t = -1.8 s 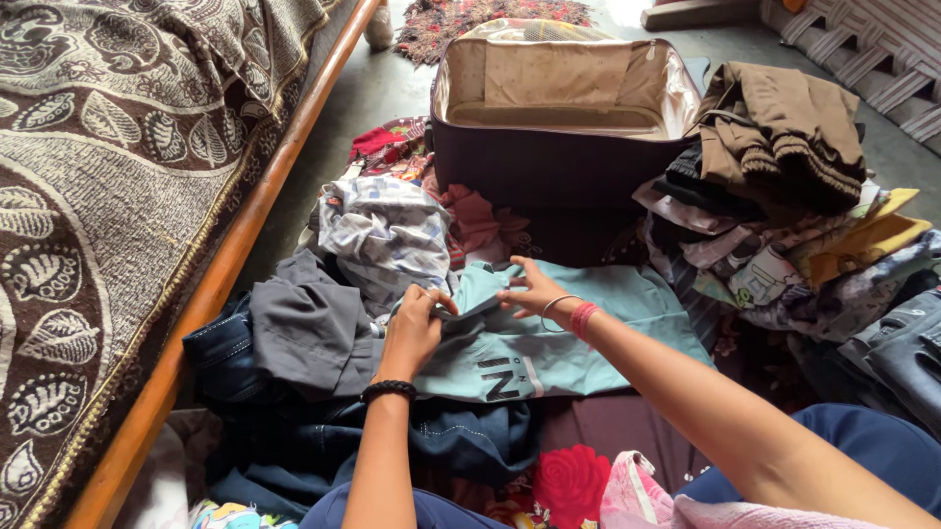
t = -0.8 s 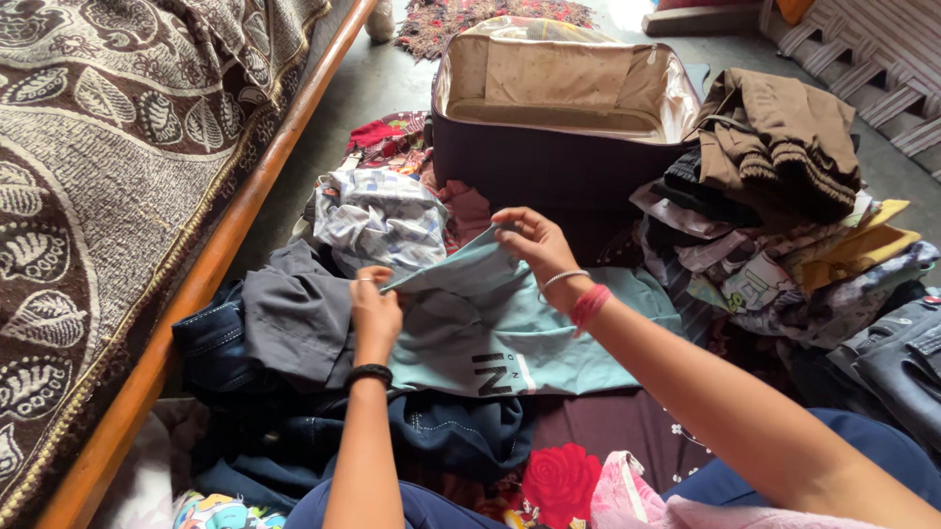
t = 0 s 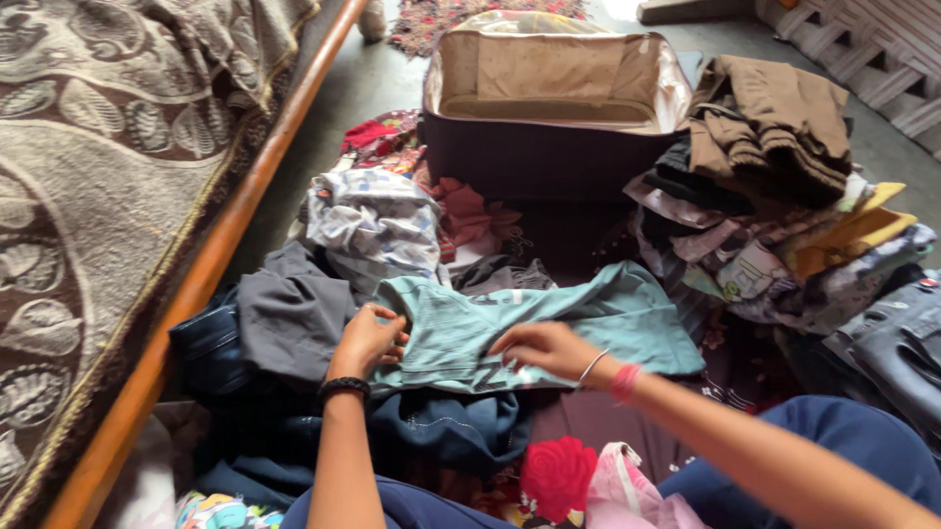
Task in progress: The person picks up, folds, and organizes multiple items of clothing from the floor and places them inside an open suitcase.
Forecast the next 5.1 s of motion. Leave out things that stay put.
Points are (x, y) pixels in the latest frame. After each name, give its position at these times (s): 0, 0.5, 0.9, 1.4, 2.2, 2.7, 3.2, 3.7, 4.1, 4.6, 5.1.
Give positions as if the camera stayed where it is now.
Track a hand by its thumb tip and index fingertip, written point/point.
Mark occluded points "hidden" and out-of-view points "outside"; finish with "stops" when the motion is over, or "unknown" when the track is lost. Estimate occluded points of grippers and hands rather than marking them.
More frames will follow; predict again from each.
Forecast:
teal printed T-shirt: (537, 326) (533, 333) (533, 329) (527, 324) (525, 327) (529, 323) (521, 327) (519, 331) (521, 317) (499, 331) (456, 327)
left hand: (405, 321)/(393, 317) (404, 308)/(388, 296) (433, 338)/(424, 303) (423, 327)/(417, 304) (409, 325)/(396, 307) (429, 316)/(412, 288) (399, 304)/(388, 287) (397, 283)/(375, 268) (377, 277)/(362, 272) (396, 284)/(418, 291) (427, 311)/(417, 310)
right hand: (505, 355)/(493, 351) (634, 278)/(633, 261) (617, 279)/(628, 262) (631, 269)/(629, 266) (644, 289)/(656, 280) (656, 246)/(654, 249) (665, 307)/(673, 302) (633, 295)/(638, 293) (663, 280)/(689, 286) (573, 285)/(579, 271) (482, 358)/(479, 343)

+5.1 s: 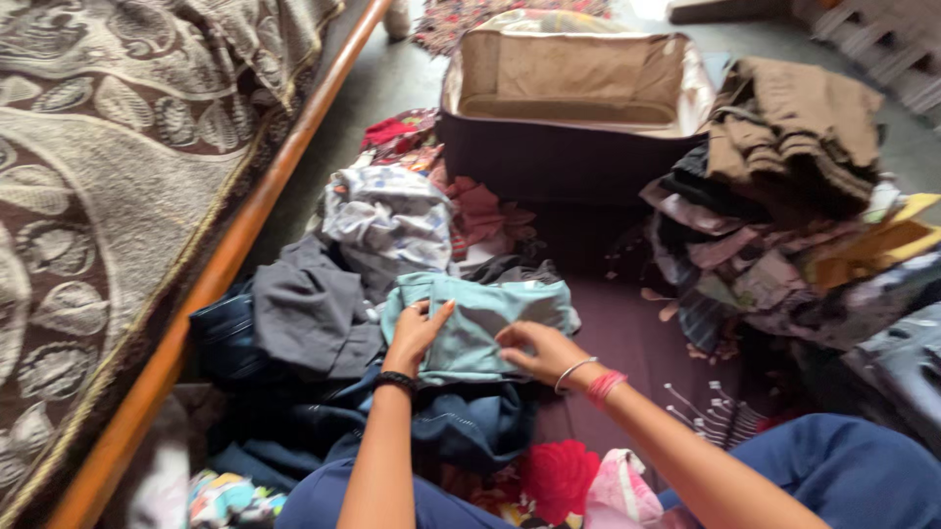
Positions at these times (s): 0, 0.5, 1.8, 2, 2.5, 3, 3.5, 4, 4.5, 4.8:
teal printed T-shirt: (478, 323) (482, 326) (514, 294) (555, 281) (730, 237) (845, 244) (903, 260) stops
white shirt with blue-grey pattern: (385, 223) (385, 223) (385, 223) (385, 223) (385, 223) (385, 223) (385, 223) (385, 223) (410, 250) (421, 269)
left hand: (450, 305)/(441, 304) (421, 324)/(385, 316) (517, 298)/(498, 281) (533, 289)/(527, 276) (692, 260)/(682, 246) (759, 289)/(766, 276) (740, 267)/(746, 254) (463, 325)/(458, 312) (473, 315)/(464, 286) (481, 340)/(478, 320)
right hand: (502, 355)/(499, 340) (449, 376)/(449, 323) (523, 336)/(509, 316) (566, 299)/(552, 285) (774, 230)/(766, 213) (892, 218)/outside (842, 197)/(890, 158) (599, 363)/(594, 329) (534, 337)/(532, 318) (488, 325)/(493, 312)

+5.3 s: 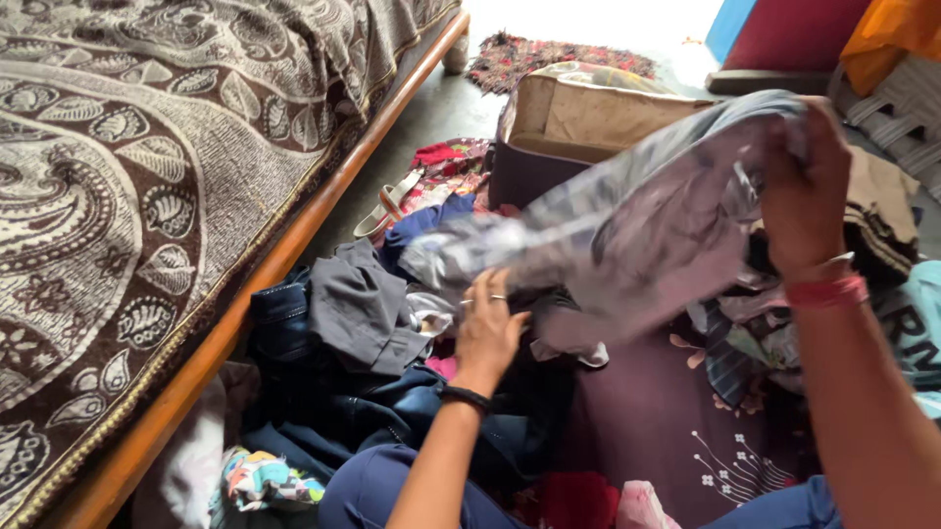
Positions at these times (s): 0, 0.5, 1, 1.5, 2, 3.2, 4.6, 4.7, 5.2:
white shirt with blue-grey pattern: (625, 235) (717, 320) (569, 281) (524, 307) (534, 309) (518, 309) (584, 315) (580, 323) (602, 286)
left hand: (527, 314)/(503, 267) (582, 306)/(588, 283) (450, 253)/(449, 216) (457, 336)/(434, 361) (426, 301)/(411, 311) (360, 280)/(366, 275) (542, 281)/(541, 283) (520, 278)/(489, 265) (585, 368)/(561, 370)
right hand: (771, 133)/(771, 133) (832, 127)/(829, 107) (674, 139)/(676, 94) (625, 375)/(622, 345) (657, 366)/(670, 362) (660, 351)/(648, 351) (555, 291)/(547, 282) (560, 306)/(552, 296) (556, 245)/(547, 237)

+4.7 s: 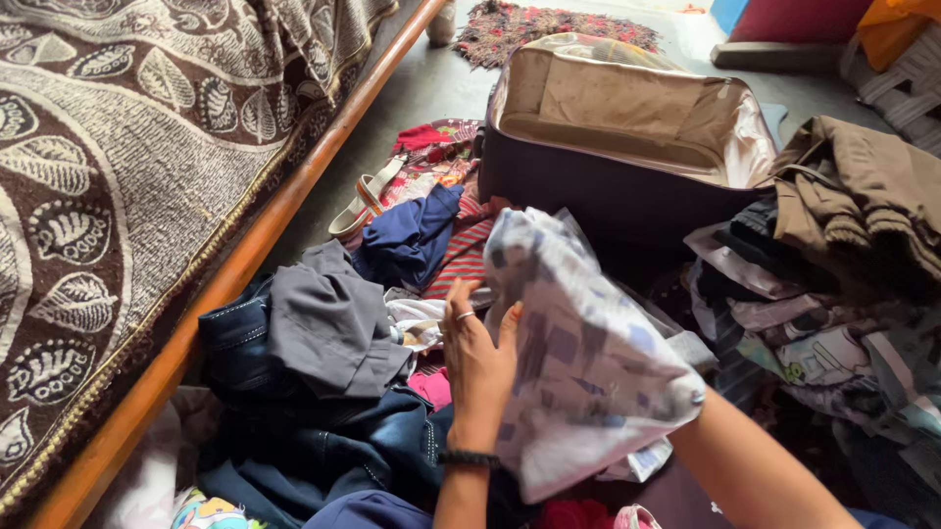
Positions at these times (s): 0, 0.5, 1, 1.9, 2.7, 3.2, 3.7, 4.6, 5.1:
white shirt with blue-grey pattern: (585, 350) (611, 305) (551, 279) (528, 320) (532, 332) (522, 319) (545, 311) (527, 307) (533, 306)
left hand: (519, 311)/(483, 293) (591, 404)/(563, 405) (563, 359)/(539, 360) (476, 355)/(447, 339) (527, 307)/(519, 278) (485, 384)/(485, 383) (559, 379)/(554, 371) (564, 384)/(549, 385) (591, 375)/(580, 376)
right hand: (563, 326)/(553, 313) (559, 258)/(549, 248) (522, 252)/(512, 244) (632, 400)/(625, 405) (619, 337)/(615, 333) (633, 383)/(634, 364) (650, 371)/(641, 356) (599, 400)/(593, 385) (585, 363)/(585, 359)

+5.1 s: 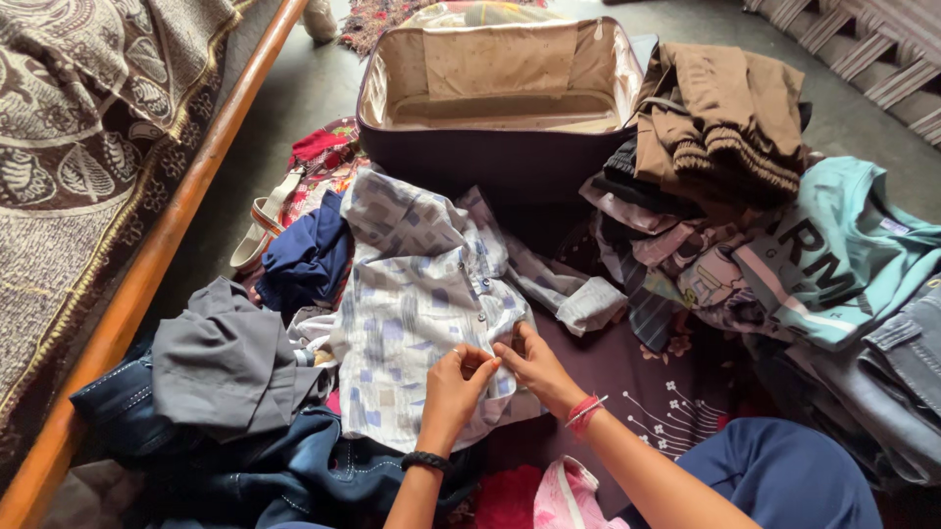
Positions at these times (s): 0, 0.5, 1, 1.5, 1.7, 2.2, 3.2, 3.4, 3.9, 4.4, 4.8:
left hand: (496, 359)/(488, 362) (491, 355)/(489, 360) (490, 356)/(488, 362) (490, 356)/(487, 360) (488, 352)/(488, 351) (490, 349)/(492, 345) (490, 341)/(488, 344) (485, 339)/(482, 342) (488, 339)/(485, 337) (494, 352)/(489, 352) (478, 378)/(470, 385)
right hand: (494, 346)/(499, 340) (499, 343)/(497, 340) (505, 360)/(511, 342) (504, 360)/(506, 340) (502, 360)/(507, 338) (498, 360)/(508, 332) (509, 340)/(500, 349) (500, 351)/(498, 356) (495, 353)/(503, 340) (495, 323)/(491, 313) (512, 326)/(511, 317)

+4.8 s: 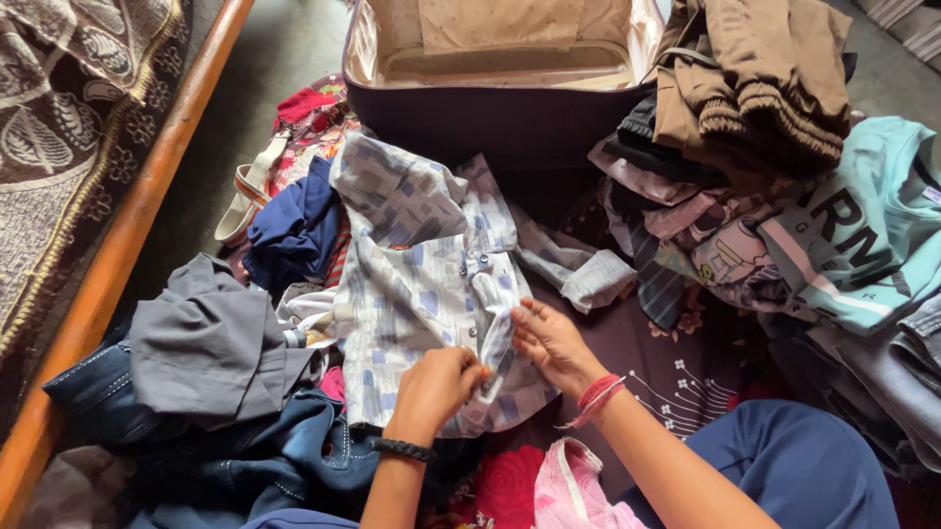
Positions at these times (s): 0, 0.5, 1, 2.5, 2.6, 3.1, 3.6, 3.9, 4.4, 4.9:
left hand: (483, 369)/(475, 375) (465, 341)/(453, 343) (477, 319)/(470, 324) (486, 319)/(485, 321) (487, 322)/(486, 322) (485, 321)/(486, 323) (484, 317)/(490, 328) (496, 363)/(482, 368) (480, 330)/(476, 336) (486, 307)/(480, 309)
right hand: (518, 313)/(517, 303) (488, 353)/(490, 359) (493, 335)/(490, 340) (502, 325)/(498, 326) (500, 327)/(500, 329) (496, 332)/(501, 323) (501, 316)/(493, 319) (501, 318)/(498, 318) (510, 310)/(502, 314) (502, 316)/(499, 317)

